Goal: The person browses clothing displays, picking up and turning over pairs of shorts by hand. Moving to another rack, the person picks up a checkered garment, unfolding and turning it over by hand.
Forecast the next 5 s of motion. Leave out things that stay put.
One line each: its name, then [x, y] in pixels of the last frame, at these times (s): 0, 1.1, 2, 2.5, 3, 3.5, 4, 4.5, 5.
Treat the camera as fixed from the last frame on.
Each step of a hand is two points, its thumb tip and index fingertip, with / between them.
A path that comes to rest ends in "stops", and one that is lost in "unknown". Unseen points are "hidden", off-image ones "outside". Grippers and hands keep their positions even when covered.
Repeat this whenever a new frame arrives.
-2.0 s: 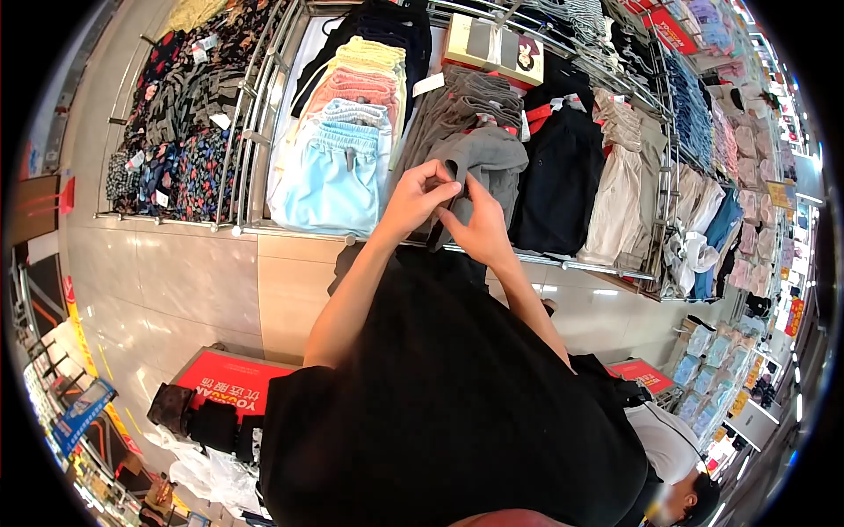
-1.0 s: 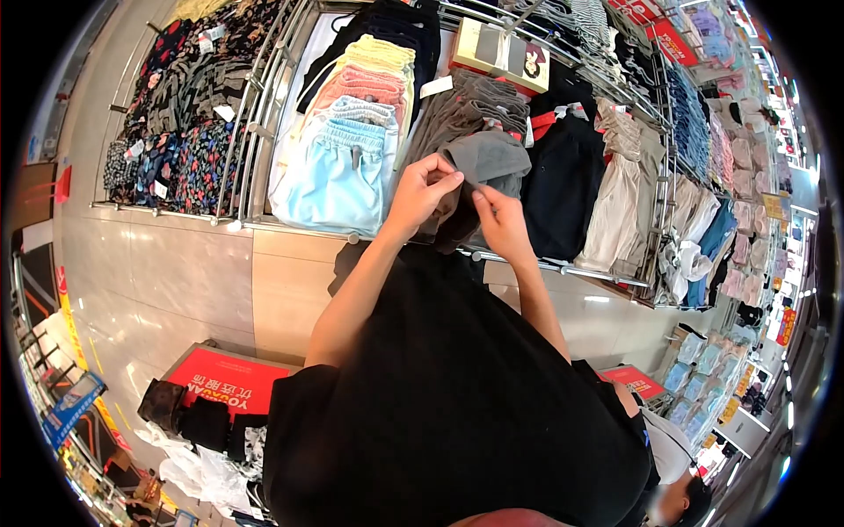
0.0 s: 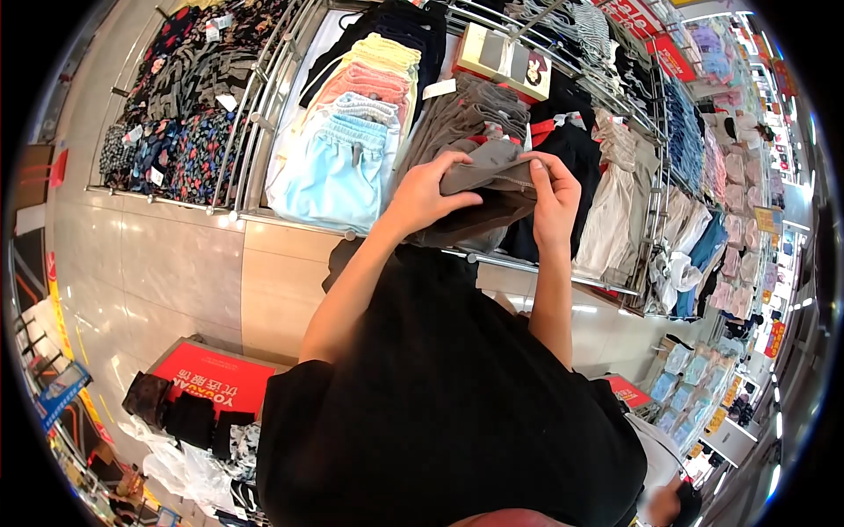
gray-brown shorts: [485, 192] [497, 180] [501, 184] [513, 180] [509, 171] [503, 166] [490, 166] [522, 170] [572, 135]
left hand: [470, 193]/[466, 164] [442, 175]/[441, 177] [476, 231]/[462, 176] [448, 170]/[451, 165] [467, 175]/[471, 162] [462, 174]/[462, 169] [464, 170]/[469, 183] [462, 213]/[458, 204] [471, 185]/[479, 175]
right hand: [536, 162]/[524, 159] [550, 166]/[565, 154] [555, 181]/[552, 168] [582, 183]/[587, 172] [462, 197]/[490, 160] [483, 191]/[488, 166] [473, 197]/[477, 176] [600, 192]/[595, 194] [661, 169]/[657, 173]

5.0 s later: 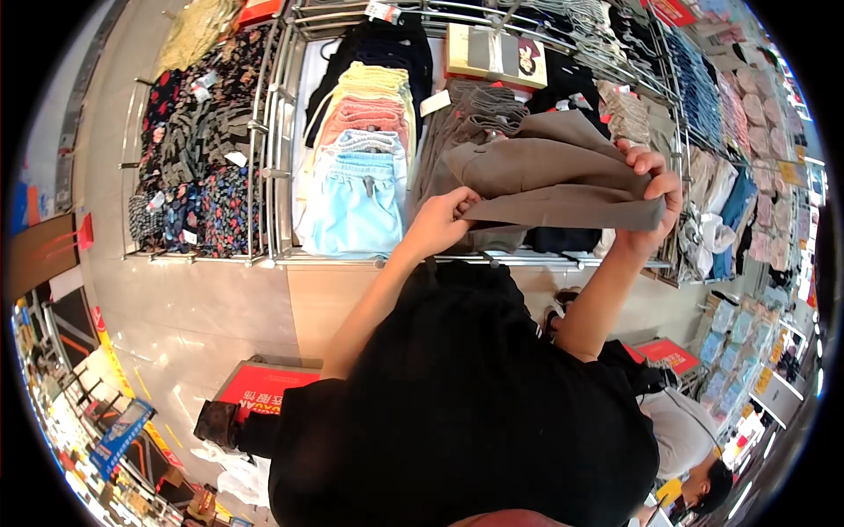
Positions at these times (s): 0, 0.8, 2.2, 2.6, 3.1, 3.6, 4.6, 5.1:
gray-brown shorts: [547, 178] [492, 193] [424, 188] [424, 188] [424, 188] [424, 188] [424, 188] hidden
left hand: [471, 217]/[477, 205] [475, 260]/[471, 261] [226, 358]/[231, 353] [159, 316]/[164, 313] [132, 281]/[137, 279] [99, 283]/[104, 283] [85, 163]/[89, 164] [93, 104]/[97, 106]
right hand: [646, 197]/[645, 197] [542, 187]/[547, 180] [216, 313]/[207, 297] [164, 281]/[158, 267] [142, 269]/[151, 252] [147, 244]/[160, 244] [115, 160]/[125, 155] [125, 93]/[135, 92]

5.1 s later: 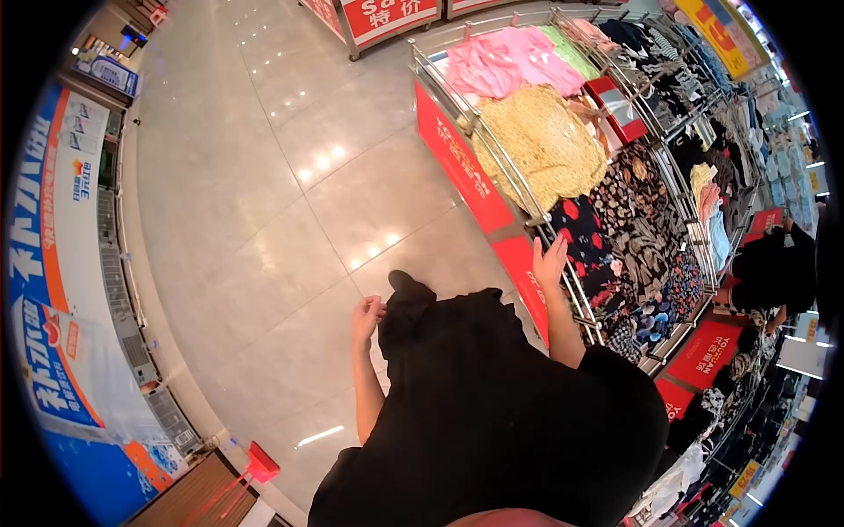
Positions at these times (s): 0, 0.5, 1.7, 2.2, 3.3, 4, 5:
left hand: [378, 296]/[380, 298] [307, 184]/[311, 190] [319, 16]/[320, 21] outside outside outside outside
right hand: [535, 240]/[562, 234] [499, 177]/[527, 185] [419, 42]/[431, 56] [444, 20]/[459, 34] [542, 14]/[547, 26] [583, 10]/[588, 18] [631, 13]/[633, 17]

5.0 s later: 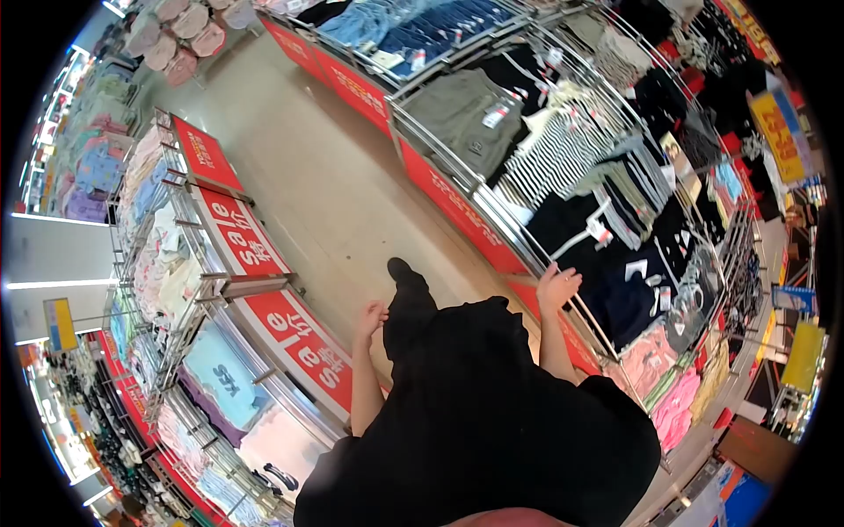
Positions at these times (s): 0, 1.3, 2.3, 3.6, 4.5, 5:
olive green drawstring shorts: [459, 116] [459, 116] [465, 124] [463, 110] [481, 96] [484, 93]
left hand: [382, 302]/[385, 304] [428, 81]/[427, 79] [472, 94]/[468, 88] [442, 73]/[458, 73] [476, 75]/[484, 74] [486, 77]/[485, 78]
right hand: [552, 264]/[574, 269] [484, 161]/[491, 172] [504, 151]/[502, 155] [492, 132]/[493, 132] [506, 94]/[507, 97] [522, 73]/[511, 66]

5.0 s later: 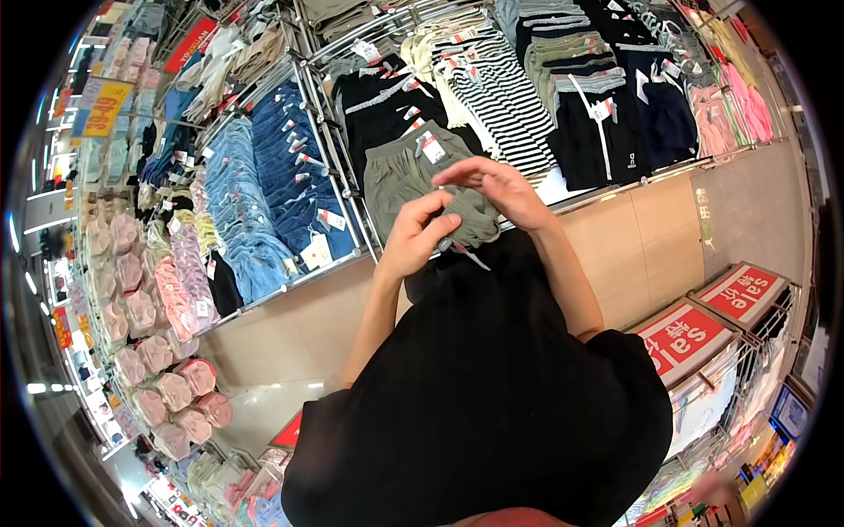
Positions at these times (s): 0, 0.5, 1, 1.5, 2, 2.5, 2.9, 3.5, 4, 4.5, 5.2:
olive green drawstring shorts: [467, 219] [456, 218] [462, 212] [470, 223] [491, 232] [508, 228] [483, 223] [485, 199] [464, 223] [470, 207] [465, 198]
left hand: [456, 218]/[453, 216] [443, 209]/[445, 216] [439, 205]/[438, 216] [462, 223]/[449, 230] [488, 223]/[485, 213] [507, 222]/[488, 227] [482, 217]/[460, 225] [452, 200]/[467, 208] [460, 210]/[469, 213] [435, 202]/[450, 217] [441, 207]/[434, 196]
right hand: [485, 178]/[454, 178] [455, 179]/[478, 199] [482, 153]/[488, 157] [463, 176]/[466, 180] [476, 184]/[476, 189] [510, 176]/[508, 181] [479, 176]/[480, 181] [501, 144]/[501, 145] [460, 195]/[454, 187] [505, 134]/[507, 134] [511, 167]/[510, 169]

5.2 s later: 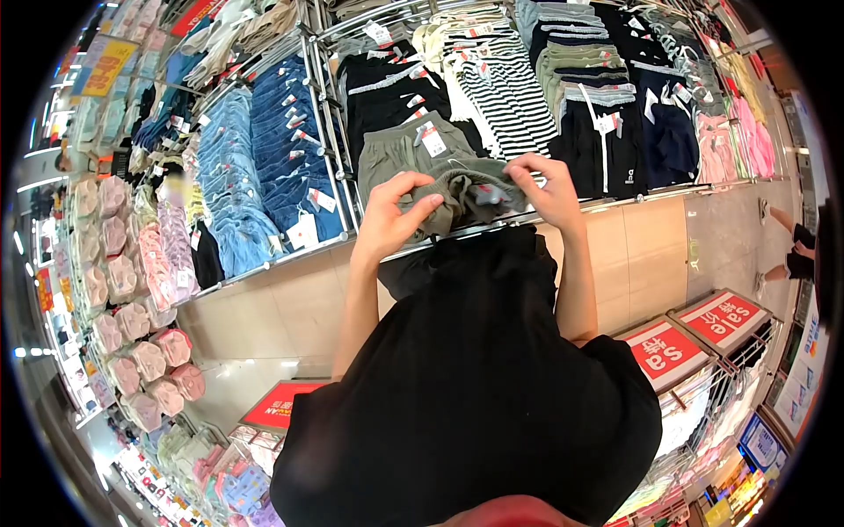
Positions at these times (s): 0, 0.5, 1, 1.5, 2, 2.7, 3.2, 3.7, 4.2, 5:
olive green drawstring shorts: [464, 195] [435, 203] [439, 216] [443, 210] [453, 204] [402, 217] [365, 256] [374, 232] [357, 211] [343, 232]
left hand: [438, 201]/[432, 189] [436, 218]/[431, 202] [421, 219]/[421, 207] [440, 212]/[431, 187] [451, 212]/[449, 213] [401, 225]/[400, 215] [366, 276]/[366, 263] [379, 274]/[375, 262] [363, 216]/[359, 214] [331, 233]/[317, 230]
right hand: [513, 170]/[511, 171] [459, 196]/[438, 170] [460, 198]/[458, 188] [461, 191]/[462, 195] [458, 192]/[458, 179] [418, 173]/[411, 183] [365, 228]/[390, 233] [369, 193]/[403, 197] [340, 205]/[375, 195] [352, 219]/[359, 206]

